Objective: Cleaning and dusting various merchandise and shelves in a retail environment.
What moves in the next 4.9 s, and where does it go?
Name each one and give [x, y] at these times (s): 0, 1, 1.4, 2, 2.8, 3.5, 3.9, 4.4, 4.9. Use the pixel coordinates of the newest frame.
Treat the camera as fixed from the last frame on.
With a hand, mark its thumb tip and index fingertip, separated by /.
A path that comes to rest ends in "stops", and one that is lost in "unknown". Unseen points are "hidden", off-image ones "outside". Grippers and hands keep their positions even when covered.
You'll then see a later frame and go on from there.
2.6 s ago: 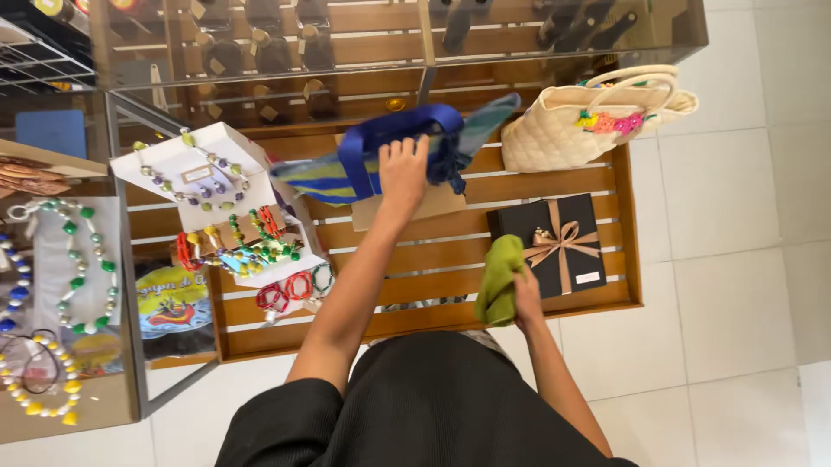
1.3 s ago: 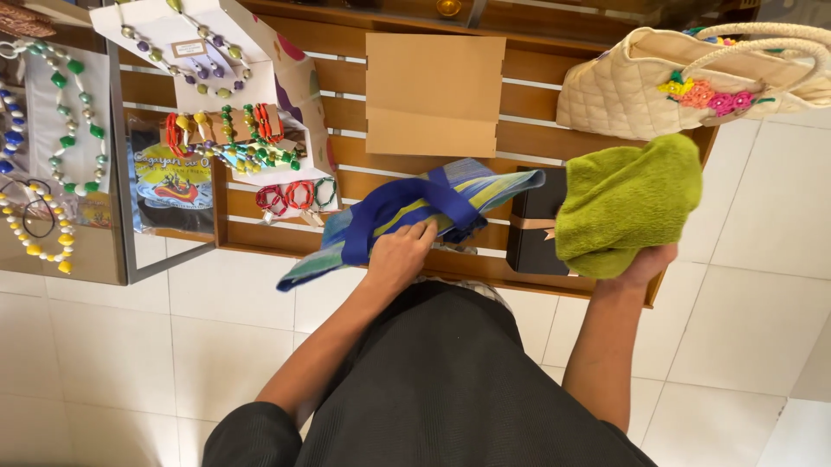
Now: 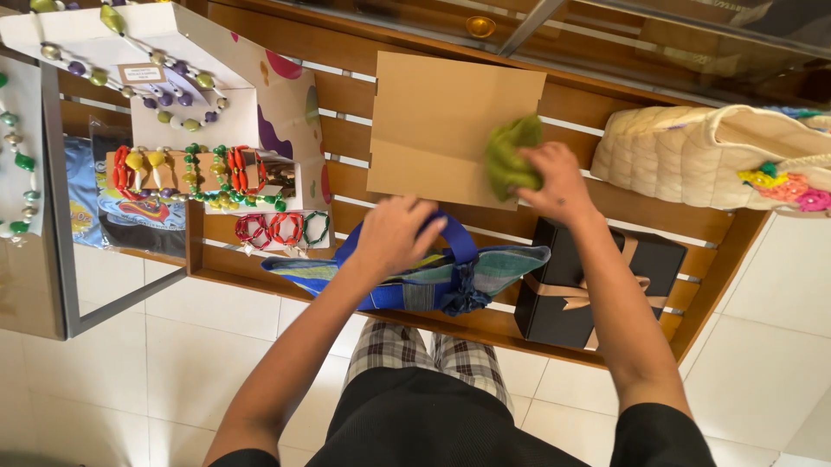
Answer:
blue striped woven tote bag: [409, 276] [424, 302] stops
green cleaning cloth: [514, 157] [392, 140] [400, 111] [545, 138] [490, 162] [564, 113] [579, 124] [580, 164] [572, 240]
plain brown cardboard box: [452, 130] [452, 130] [452, 130] [462, 151] [462, 124] [456, 175] [412, 201] [334, 160] [397, 161]
left hand: [442, 225]/[432, 210] [348, 118]/[391, 127] [382, 129]/[369, 142] [405, 155]/[391, 127] [465, 206]/[417, 118] [435, 268]/[407, 175] [356, 309]/[330, 201] [211, 304]/[197, 223] [329, 266]/[295, 202]
right hand: [515, 191]/[521, 153] [411, 183]/[396, 142] [428, 153]/[405, 115] [545, 164]/[557, 145] [476, 201]/[495, 165] [581, 125]/[567, 64] [589, 135]/[584, 88] [569, 198]/[559, 153] [539, 267]/[606, 247]

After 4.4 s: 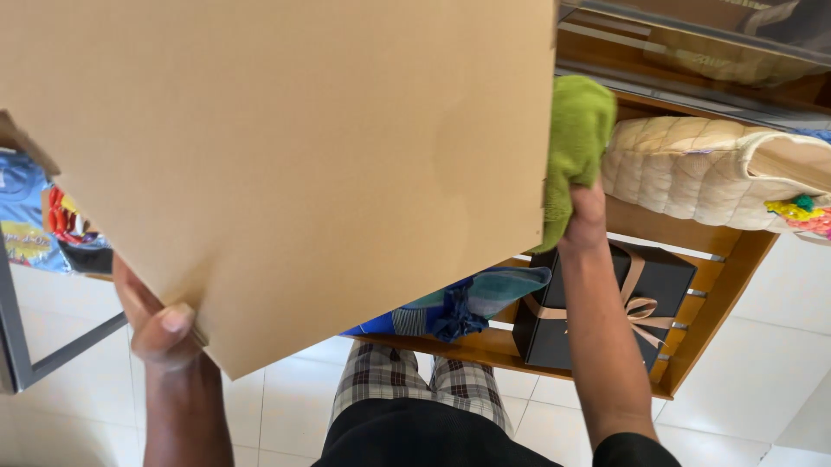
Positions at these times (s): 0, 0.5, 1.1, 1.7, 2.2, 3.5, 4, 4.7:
green cleaning cloth: [575, 149] [569, 230] [442, 366] outside outside [591, 253] [618, 196] [555, 230]
plain brown cardboard box: [312, 149] [371, 170] [310, 291] outside outside [454, 230] [489, 157] [441, 129]
left hand: [179, 310]/[162, 221] [309, 265]/[270, 195] [261, 317]/[235, 249] [100, 439]/[155, 314] outside/[168, 334] [303, 226]/[345, 178] [361, 139]/[380, 117] [338, 164]/[336, 123]
right hand: [565, 186]/[553, 139] [534, 259]/[603, 236] [414, 417]/[443, 415] outside outside [600, 258]/[598, 211] [612, 210]/[632, 170] [562, 216]/[543, 202]

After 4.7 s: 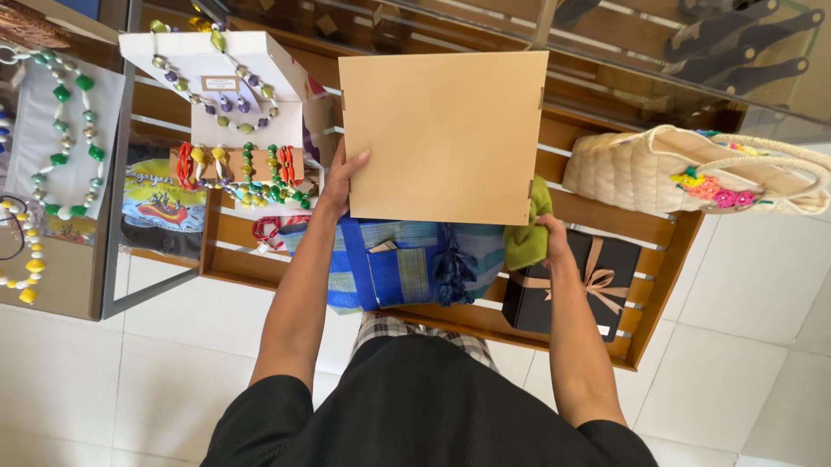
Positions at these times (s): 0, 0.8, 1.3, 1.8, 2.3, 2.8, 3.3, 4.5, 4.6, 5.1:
green cleaning cloth: [530, 231] [486, 272] [465, 127] [563, 114] [542, 89] [534, 102] [525, 102] [420, 66] [406, 65] [424, 58]
plain brown cardboard box: [441, 137] [440, 165] [452, 160] stops
left hand: [365, 156]/[361, 131] [382, 165]/[372, 147] [398, 170]/[375, 124] [473, 89]/[486, 60] [541, 39]/[543, 28] [538, 42]/[550, 21] [536, 40]/[548, 13] outside outside outside
right hand: [535, 218]/[520, 209] [485, 267]/[478, 253] [449, 167]/[460, 140] [552, 121]/[587, 127] [530, 87]/[563, 99] [529, 99]/[545, 98] [560, 105]/[550, 87] [439, 60]/[421, 40] [422, 58]/[405, 40] [403, 46]/[427, 46]

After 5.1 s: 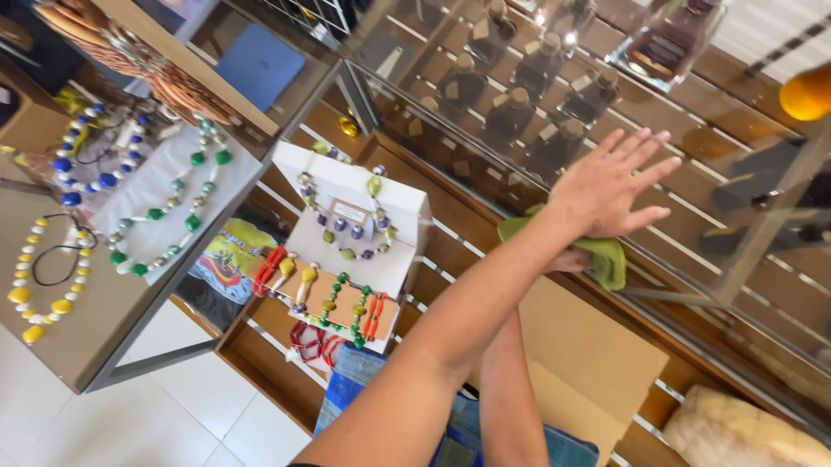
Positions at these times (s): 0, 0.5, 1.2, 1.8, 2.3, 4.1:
green cleaning cloth: [591, 254] [464, 148] [393, 123] [448, 143] [522, 201] outside
left hand: [665, 211]/[677, 155] [662, 208]/[677, 150] [651, 202]/[664, 148] [667, 206]/[682, 150] [686, 221]/[700, 161] [622, 439]/[627, 409]
right hand: [572, 234]/[597, 239] [451, 172]/[431, 151] [395, 151]/[386, 133] [452, 180]/[451, 173] [534, 239]/[545, 201] outside

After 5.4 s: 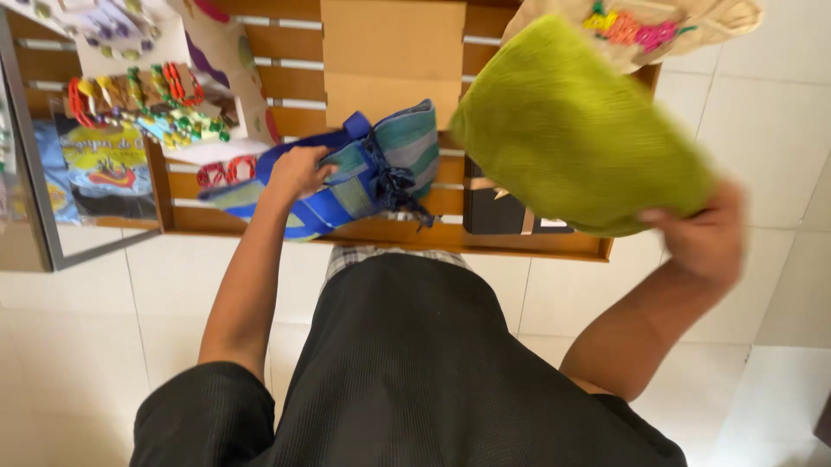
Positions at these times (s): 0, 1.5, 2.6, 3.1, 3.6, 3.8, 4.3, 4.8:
blue striped woven tote bag: [344, 182] [312, 168] [308, 118] [298, 126] [306, 104] [305, 111] [303, 121] [296, 117]
green cleaning cloth: [571, 130] [470, 146] outside [515, 99] [483, 178] [464, 227] [426, 164] [414, 143]
left hand: [336, 173]/[329, 161] [295, 157]/[287, 140] [255, 105]/[248, 89] [257, 102]/[249, 86] [252, 94]/[246, 81] [249, 91]/[244, 76] [238, 53]/[234, 47] [218, 54]/[221, 61]
right hand: [631, 203]/[650, 136] [475, 135]/[462, 109] outside [557, 92]/[538, 69] unknown

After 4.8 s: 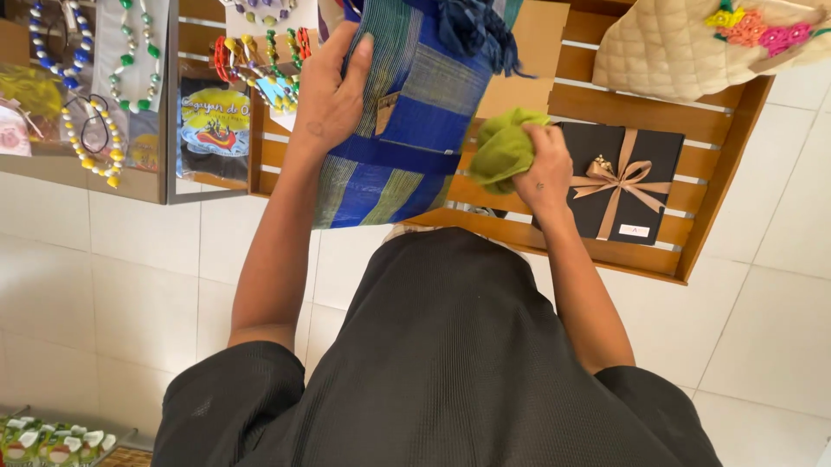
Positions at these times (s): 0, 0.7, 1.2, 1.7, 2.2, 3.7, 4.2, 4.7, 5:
blue striped woven tote bag: [403, 110] [423, 102] [445, 101] [461, 99] [498, 51] [548, 159] [523, 151] [557, 126] [551, 115]
green cleaning cloth: [506, 149] [503, 154] [524, 184] [547, 183] [636, 146] outside [663, 144] [754, 156] [655, 95]
left hand: [368, 40]/[365, 48] [393, 19]/[386, 29] [395, 4]/[394, 29] outside/[412, 2] [427, 13]/[431, 12] [510, 136]/[524, 125] [499, 121]/[512, 108] [511, 98]/[521, 81] [516, 102]/[521, 82]
right hand: [500, 148]/[518, 120] [505, 166]/[524, 137] [534, 191]/[554, 166] [545, 208]/[570, 179] [574, 171]/[646, 150] [809, 165]/outside [629, 175]/[663, 150] [763, 162]/[808, 153] [686, 93]/[707, 79]

